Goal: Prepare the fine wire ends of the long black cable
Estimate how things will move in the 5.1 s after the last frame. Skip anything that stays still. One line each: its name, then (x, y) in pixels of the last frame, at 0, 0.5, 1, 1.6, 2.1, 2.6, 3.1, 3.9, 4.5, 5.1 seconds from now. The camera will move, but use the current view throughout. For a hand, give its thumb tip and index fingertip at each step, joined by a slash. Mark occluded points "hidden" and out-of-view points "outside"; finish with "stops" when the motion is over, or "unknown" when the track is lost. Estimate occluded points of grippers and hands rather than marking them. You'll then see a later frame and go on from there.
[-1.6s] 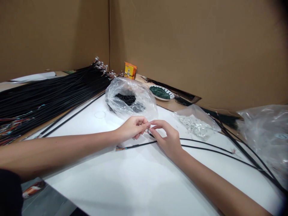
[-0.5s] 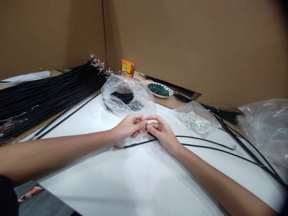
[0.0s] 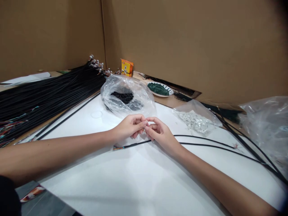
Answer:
long black cable with fine wire ends: (218, 147) (218, 145) (204, 143) (212, 143) (205, 143) (208, 142) (202, 141) (194, 138) (199, 139) (199, 139)
left hand: (150, 122)/(146, 128) (148, 117)/(146, 120) (145, 123)/(146, 125) (145, 126)/(147, 127) (148, 124)/(144, 126) (149, 121)/(146, 129) (148, 121)/(144, 128) (147, 124)/(141, 131) (147, 123)/(141, 132) (147, 122)/(141, 130)
right hand: (144, 126)/(144, 123) (146, 126)/(149, 134) (149, 124)/(150, 131) (153, 123)/(149, 129) (153, 123)/(153, 131) (154, 122)/(153, 127) (150, 126)/(149, 130) (148, 128)/(149, 133) (149, 126)/(148, 132) (151, 125)/(150, 131)

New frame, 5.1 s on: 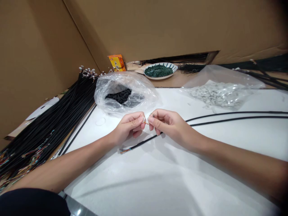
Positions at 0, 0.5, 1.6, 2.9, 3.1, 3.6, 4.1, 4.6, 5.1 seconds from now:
long black cable with fine wire ends: (220, 121) (220, 120) (218, 121) (222, 121) (224, 121) (229, 120) (228, 116) (229, 115) (229, 120)
left hand: (145, 117)/(142, 128) (146, 118)/(141, 129) (145, 117)/(140, 128) (145, 118)/(141, 129) (145, 118)/(141, 129) (146, 120)/(141, 131) (148, 122)/(141, 133) (151, 126)/(142, 136) (147, 121)/(141, 132)
right hand: (149, 120)/(150, 126) (150, 124)/(153, 126) (147, 121)/(147, 124) (147, 129)/(150, 127) (148, 130)/(151, 128) (148, 133)/(152, 130) (147, 133)/(155, 131) (148, 139)/(156, 135) (149, 127)/(151, 132)

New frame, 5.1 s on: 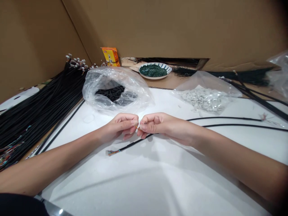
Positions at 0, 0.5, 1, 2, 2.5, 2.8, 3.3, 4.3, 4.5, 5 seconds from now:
long black cable with fine wire ends: (213, 125) (213, 127) (213, 128) (208, 125) stops
right hand: (140, 128)/(142, 133) (137, 128)/(140, 134) (135, 130)/(138, 139) (142, 124)/(146, 123) (141, 126)/(143, 125) (145, 128)/(143, 127) (145, 136)/(139, 133) (147, 135)/(144, 132) (146, 133)/(145, 131) (144, 131)/(145, 131)

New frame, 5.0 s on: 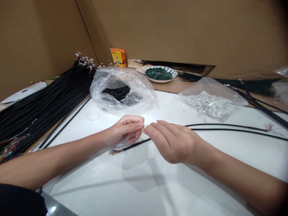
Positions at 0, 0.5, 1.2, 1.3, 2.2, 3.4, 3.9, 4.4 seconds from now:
long black cable with fine wire ends: (218, 130) (217, 129) (214, 126) (213, 125) (226, 125) (209, 121) stops
left hand: (143, 124)/(136, 135) (143, 123)/(137, 135) (145, 121)/(139, 132) (145, 121)/(139, 132) (143, 119)/(141, 132) (144, 121)/(137, 133) stops

